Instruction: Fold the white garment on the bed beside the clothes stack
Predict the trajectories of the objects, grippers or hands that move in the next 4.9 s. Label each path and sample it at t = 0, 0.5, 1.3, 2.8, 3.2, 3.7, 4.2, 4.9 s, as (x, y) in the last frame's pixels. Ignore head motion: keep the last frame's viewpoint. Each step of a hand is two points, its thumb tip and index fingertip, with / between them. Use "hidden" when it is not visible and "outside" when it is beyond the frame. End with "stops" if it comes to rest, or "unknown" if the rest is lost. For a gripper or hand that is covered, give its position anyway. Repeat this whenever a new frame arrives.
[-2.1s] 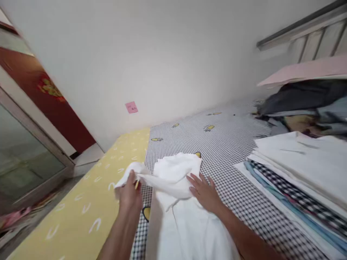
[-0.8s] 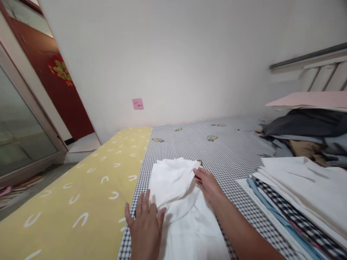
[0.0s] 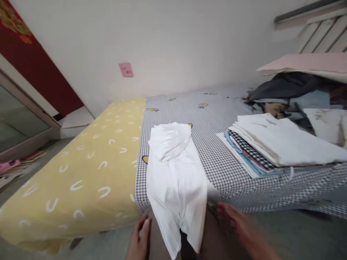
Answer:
white garment: (175, 177) (177, 175) (181, 187) (178, 181) (178, 169) stops
right hand: (225, 201)/(218, 204) (198, 204)/(194, 197) (214, 225)/(212, 198) (211, 206)/(210, 214) (199, 168)/(196, 163) (196, 161)/(192, 152) (185, 165)/(179, 164) (183, 164)/(183, 167)

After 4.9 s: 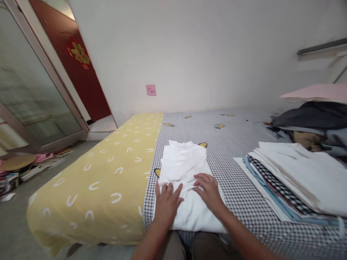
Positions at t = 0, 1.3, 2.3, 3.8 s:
white garment: (187, 188) (186, 189) (190, 187) (188, 178)
left hand: (180, 197)/(181, 184) (151, 198)/(164, 188) (167, 174)/(170, 189) (186, 171)/(185, 165)
right hand: (194, 185)/(194, 188) (227, 223)/(204, 206) (220, 185)/(219, 190) (233, 171)/(228, 164)

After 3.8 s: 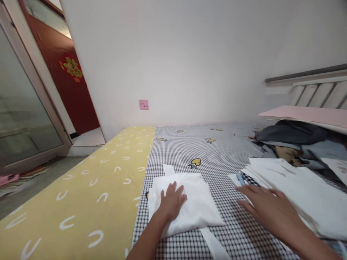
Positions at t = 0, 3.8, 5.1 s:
white garment: (184, 202) (188, 214) (196, 215)
right hand: (232, 194)/(226, 185) (189, 217)/(184, 202) (217, 198)/(212, 199)

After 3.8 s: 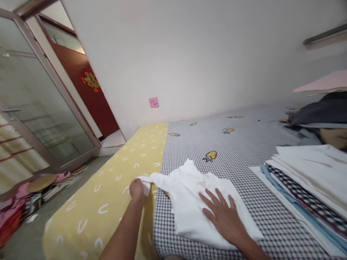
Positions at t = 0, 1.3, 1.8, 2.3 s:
white garment: (203, 206) (209, 207) (213, 246) outside
right hand: (204, 209)/(198, 195) (232, 192)/(226, 192) unknown

